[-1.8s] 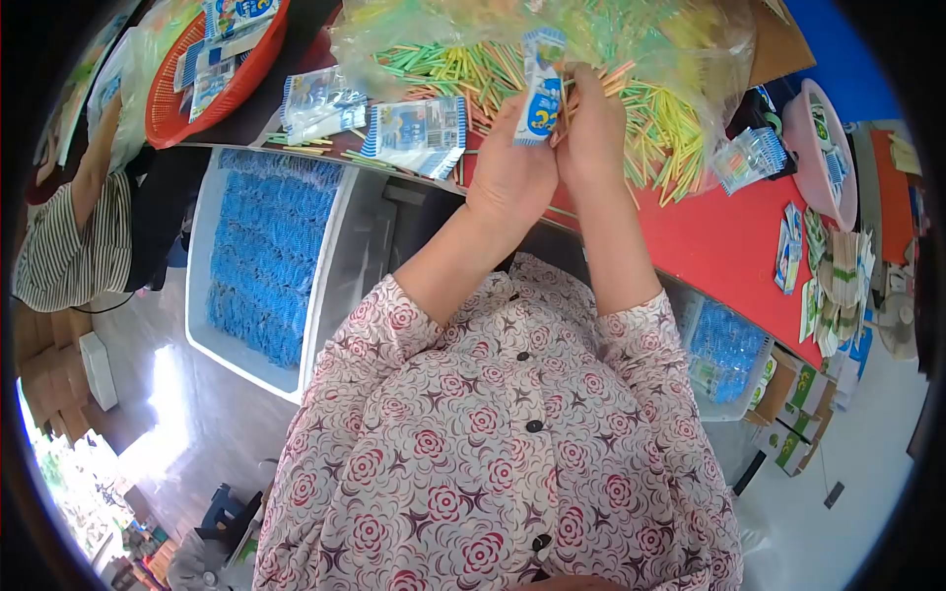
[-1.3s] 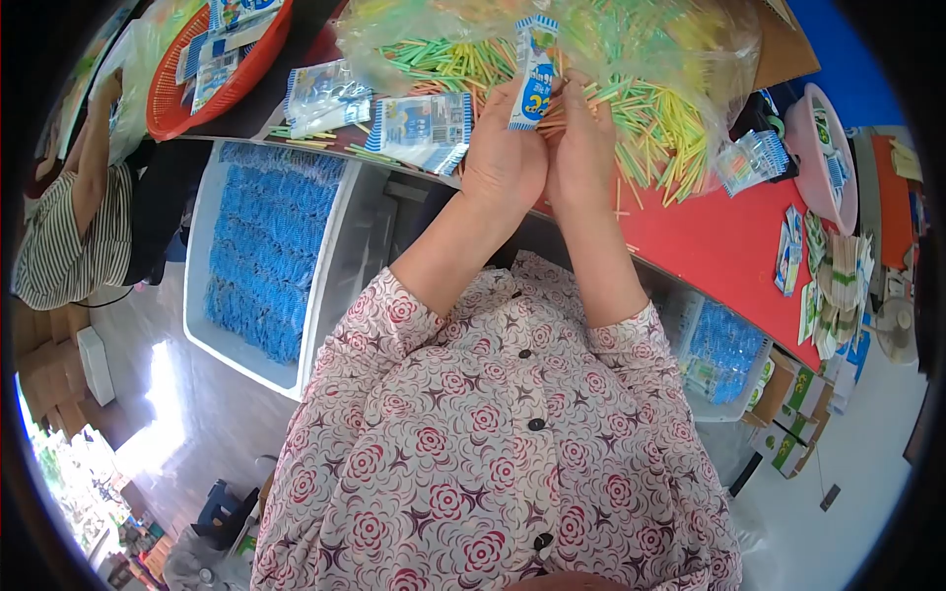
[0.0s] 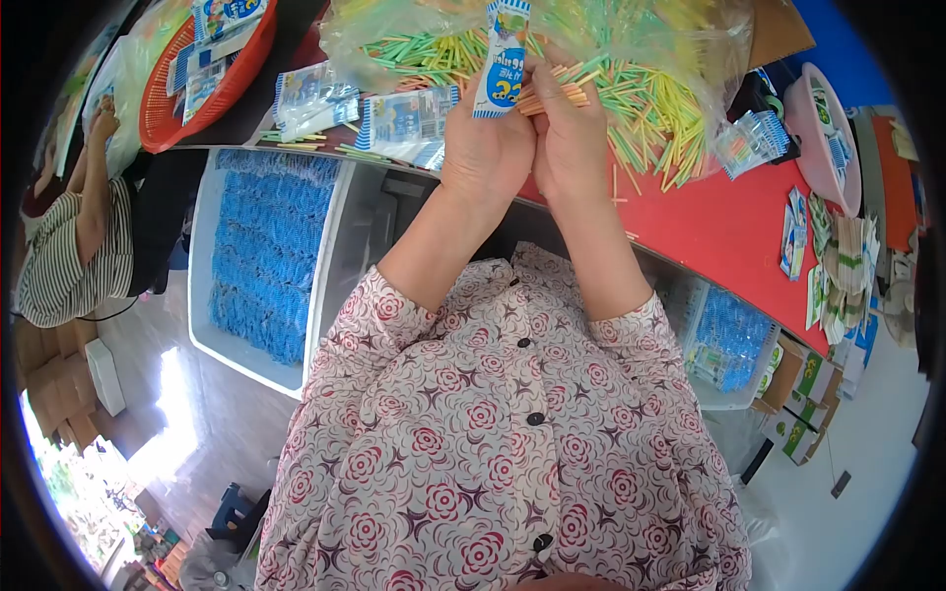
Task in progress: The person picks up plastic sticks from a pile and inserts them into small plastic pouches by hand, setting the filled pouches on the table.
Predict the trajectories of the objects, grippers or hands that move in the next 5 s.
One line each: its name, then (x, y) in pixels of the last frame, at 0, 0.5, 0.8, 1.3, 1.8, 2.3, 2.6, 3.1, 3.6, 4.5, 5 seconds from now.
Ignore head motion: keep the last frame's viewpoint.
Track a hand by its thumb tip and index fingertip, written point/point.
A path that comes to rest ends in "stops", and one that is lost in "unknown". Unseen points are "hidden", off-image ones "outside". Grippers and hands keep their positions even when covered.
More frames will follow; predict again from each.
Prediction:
small blue and clear plastic pouch: (504, 59) (581, 82) (507, 31) (421, 66) (422, 71) (500, 67) (568, 81) (521, 123) (519, 127) (525, 129) (531, 129)
bunch of colored plastic sticks: (556, 89) (539, 140) (576, 111) (547, 116) (535, 99) (558, 108) (565, 124) (642, 103) (645, 68) (594, 98) (605, 99)
left hand: (489, 63)/(517, 53) (539, 61)/(546, 71) (481, 39)/(493, 46) (390, 85)/(404, 85) (392, 92)/(405, 94) (462, 79)/(476, 87) (534, 95)/(539, 101) (484, 115)/(488, 108) (485, 121)/(487, 115) (495, 117)/(495, 111) (502, 118)/(504, 112)
right hand: (546, 67)/(544, 53) (539, 95)/(525, 90) (573, 82)/(558, 84) (524, 119)/(553, 116) (514, 115)/(537, 116) (545, 96)/(538, 109) (546, 109)/(543, 129) (681, 58)/(648, 53) (691, 43)/(653, 30) (614, 59)/(562, 66) (635, 74)/(574, 67)

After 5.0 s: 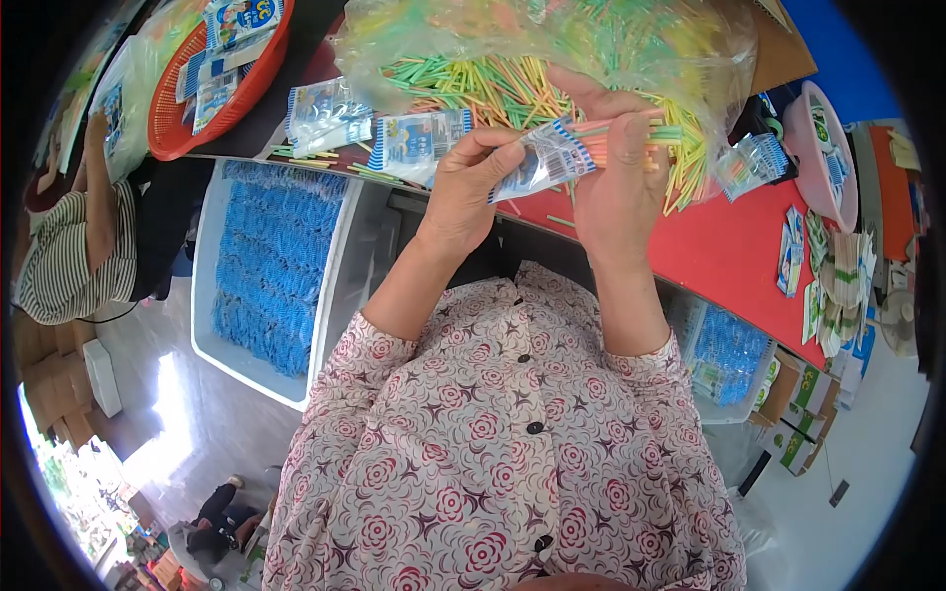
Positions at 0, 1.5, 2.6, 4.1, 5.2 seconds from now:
small blue and clear plastic pouch: (542, 160) (547, 137) (754, 163) (744, 172) (744, 172)
small blue and clear plastic pouch: hidden hidden hidden (513, 141) (453, 137)
bunch of colored plastic sticks: (618, 139) (544, 147) hidden hidden hidden
left hand: (515, 148)/(517, 142) (516, 129)/(512, 127) (408, 150)/(409, 140) (488, 149)/(476, 144) (424, 137)/(423, 135)
right hand: (647, 118)/(590, 106) (557, 118)/(559, 82) (734, 173)/(740, 177) (548, 137)/(535, 132) (517, 75)/(524, 64)

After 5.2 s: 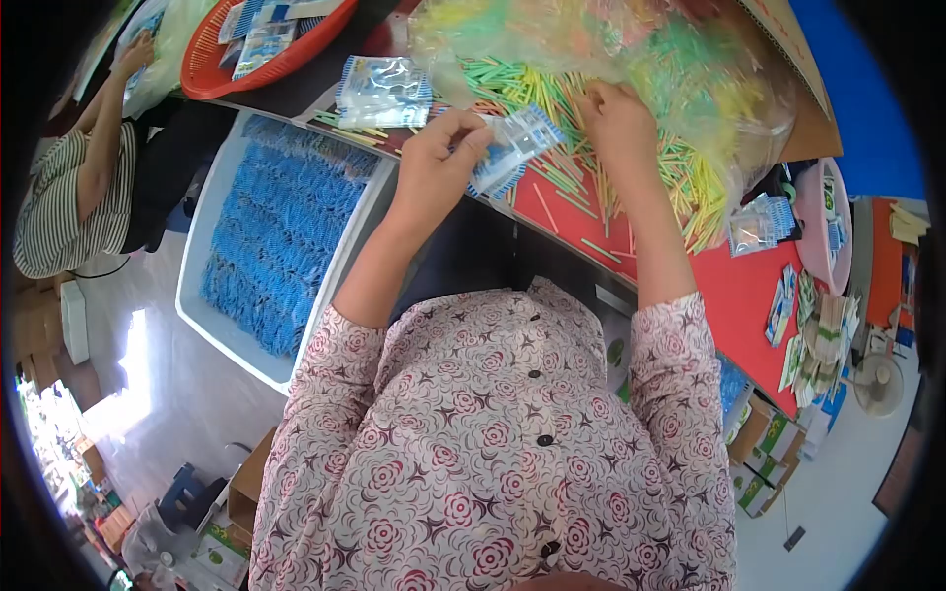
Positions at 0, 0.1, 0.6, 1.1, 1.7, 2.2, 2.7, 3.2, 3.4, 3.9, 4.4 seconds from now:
small blue and clear plastic pouch: (516, 145) (512, 143) (511, 136) (508, 136) (548, 119) (628, 143) (587, 108) (573, 102) (584, 111) (613, 173) (610, 172)
bunch of colored plastic sticks: hidden hidden hidden (590, 89) (603, 132) (592, 183) (626, 140) (622, 147) (628, 155) (714, 165) (681, 160)
left hand: (489, 138)/(486, 136) (483, 135)/(480, 135) (483, 130)/(482, 130) (476, 129)/(478, 130) (521, 109)/(533, 113) (601, 132)/(604, 138) (590, 122)/(602, 118) (575, 116)/(587, 108) (578, 121)/(586, 119) (584, 157)/(584, 152) (583, 155)/(584, 150)
right hand: (580, 100)/(588, 91) (576, 98)/(587, 92) (577, 99)/(588, 89) (581, 92)/(595, 93) (588, 136)/(593, 157) (575, 156)/(568, 174) (631, 125)/(615, 123) (619, 132)/(605, 126) (639, 138)/(623, 128) (744, 160)/(725, 138) (706, 149)/(682, 126)

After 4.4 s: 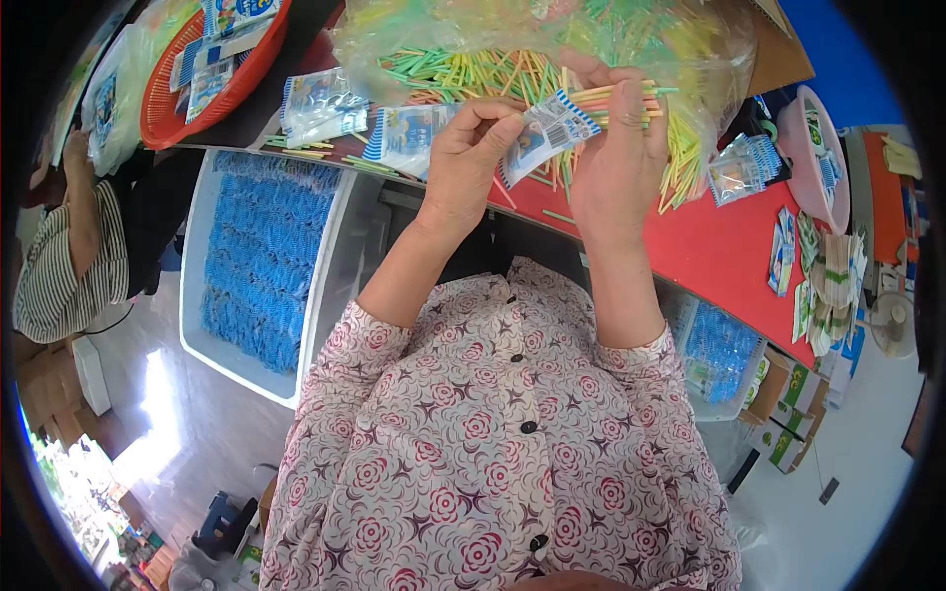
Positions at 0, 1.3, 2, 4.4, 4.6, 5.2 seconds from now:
small blue and clear plastic pouch: (548, 134) (540, 137) (546, 124) (738, 171) stops
bunch of colored plastic sticks: (613, 103) (556, 117) (542, 140) hidden hidden hidden
left hand: (515, 124)/(517, 118) (512, 113)/(515, 116) (518, 108)/(520, 106) (309, 368)/(326, 326) (253, 359)/(268, 321) (151, 328)/(162, 302)
right hand: (637, 85)/(608, 68) (558, 90)/(535, 77) (558, 107)/(557, 82) (742, 204)/(773, 216) (743, 217)/(772, 219) (740, 215)/(767, 210)

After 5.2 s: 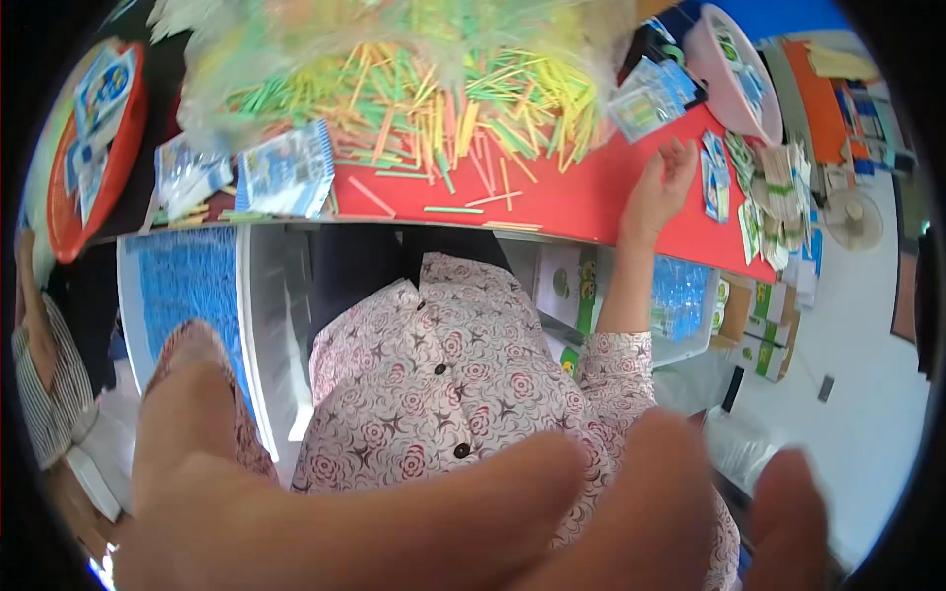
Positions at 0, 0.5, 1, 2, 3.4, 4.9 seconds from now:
small blue and clear plastic pouch: hidden hidden hidden (286, 164) (402, 201) (384, 130)
left hand: (108, 443)/(107, 416) (128, 362)/(142, 299) (128, 331)/(101, 191) (285, 162)/(275, 153) (379, 203)/(378, 193) (358, 135)/(365, 135)
right hand: (657, 153)/(687, 140) (662, 159)/(687, 144) (601, 136)/(621, 105) (517, 144)/(510, 112) (441, 163)/(437, 167) (452, 136)/(451, 140)

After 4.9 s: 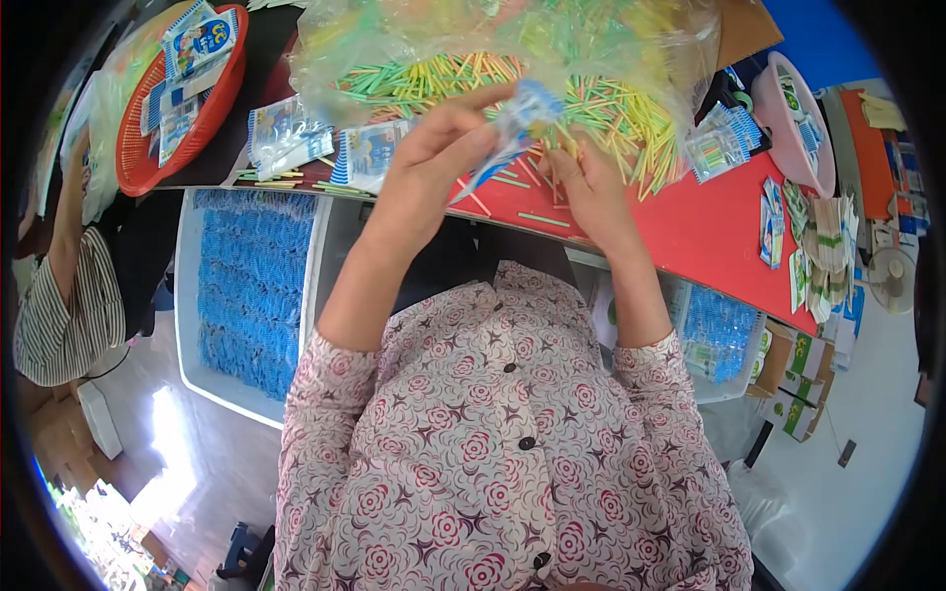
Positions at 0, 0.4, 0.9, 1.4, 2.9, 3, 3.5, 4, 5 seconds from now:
small blue and clear plastic pouch: (511, 133) (556, 109) (510, 126) (512, 142) (536, 173) (538, 172) (545, 166) (543, 157) (505, 158)
bunch of colored plastic sticks: (560, 143) (574, 144) (599, 141) (621, 139) (619, 138) (612, 139) (582, 146) (545, 158) (499, 167)
left hand: (488, 133)/(493, 134) (533, 110)/(536, 115) (482, 124)/(486, 124) (483, 144)/(484, 141) (514, 171)/(506, 161) (515, 170)/(508, 160) (518, 166)/(513, 157) (518, 153)/(512, 145) (477, 154)/(473, 148)
right hand: (556, 151)/(552, 154) (560, 148)/(552, 139) (577, 134)/(567, 138) (605, 124)/(594, 136) (608, 128)/(575, 123) (606, 126)/(573, 120) (599, 124)/(569, 101) (587, 111)/(547, 92) (575, 145)/(572, 141)

